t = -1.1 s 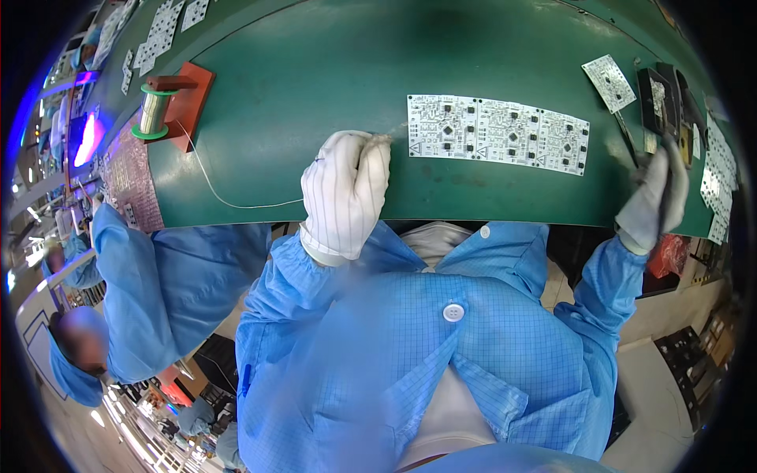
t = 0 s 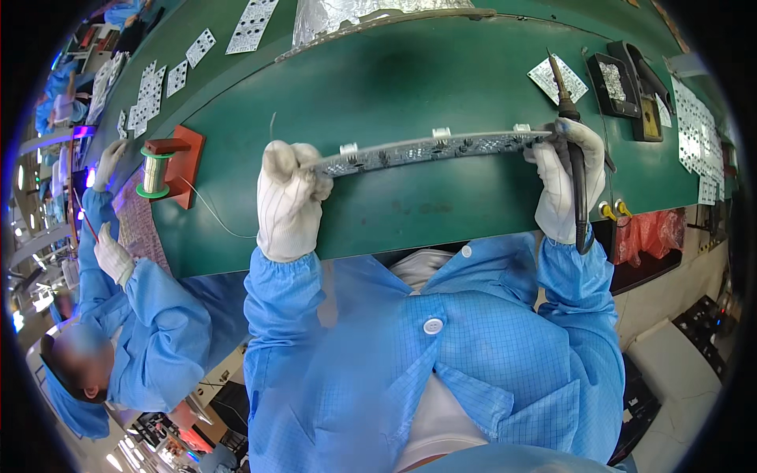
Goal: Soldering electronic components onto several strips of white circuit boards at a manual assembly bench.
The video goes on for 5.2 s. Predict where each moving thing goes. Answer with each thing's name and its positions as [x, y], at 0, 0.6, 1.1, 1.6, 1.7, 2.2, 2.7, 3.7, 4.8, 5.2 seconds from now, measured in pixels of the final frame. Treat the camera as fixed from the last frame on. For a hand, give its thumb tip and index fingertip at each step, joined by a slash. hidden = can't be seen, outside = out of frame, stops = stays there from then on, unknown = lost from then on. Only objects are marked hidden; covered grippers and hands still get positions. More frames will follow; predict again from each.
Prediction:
white circuit board strip with orange underside: [435, 149] [419, 168] [406, 169] [425, 166] [427, 169] [236, 162] outside outside outside hidden
white circuit board strip: hidden hidden hidden hidden hidden hidden hidden outside [445, 141] [429, 138]
black soldering iron: [572, 140] [568, 133] [567, 132] [568, 138] [567, 144] [586, 155] [626, 157] hidden [592, 164] [581, 153]
thin silver solder wire: [234, 234] [222, 220] [222, 230] [235, 231] [233, 231] hidden hidden [204, 207] [238, 257] [273, 226]
left hand: [311, 167]/[292, 172] [313, 216]/[274, 217] [315, 207]/[279, 207] [325, 180]/[323, 165] [322, 185]/[321, 162] [161, 218]/[167, 209] outside [335, 88]/[315, 87] [388, 176]/[364, 152] [413, 171]/[404, 171]
right hand: [540, 147]/[558, 124] [536, 142]/[555, 118] [537, 144]/[557, 119] [542, 144]/[556, 120] [539, 146]/[549, 124] [576, 148]/[590, 134] [615, 134]/[629, 124] outside [578, 148]/[590, 130] [569, 153]/[579, 134]

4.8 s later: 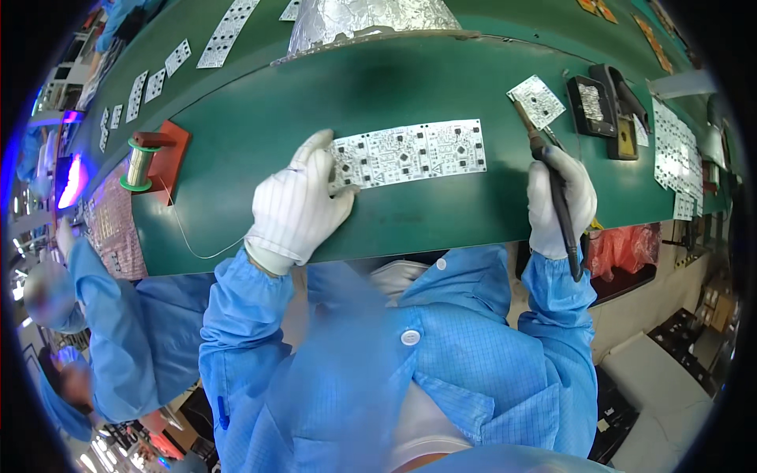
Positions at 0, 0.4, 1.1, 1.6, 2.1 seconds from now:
white circuit board strip: [408, 154] [392, 151] stops
black soldering iron: [551, 177] [543, 167] [527, 193] [528, 190] [534, 183]
thin silver solder wire: [207, 257] [241, 228] [237, 238] stops
left hand: [352, 186]/[330, 162] [375, 182]/[366, 182] [370, 207]/[364, 205] [369, 224]/[362, 217] [383, 262]/[377, 246]
right hand: [539, 162]/[550, 144] [531, 167]/[542, 149] [523, 196]/[524, 178] [525, 190]/[525, 171] [536, 186]/[533, 168]

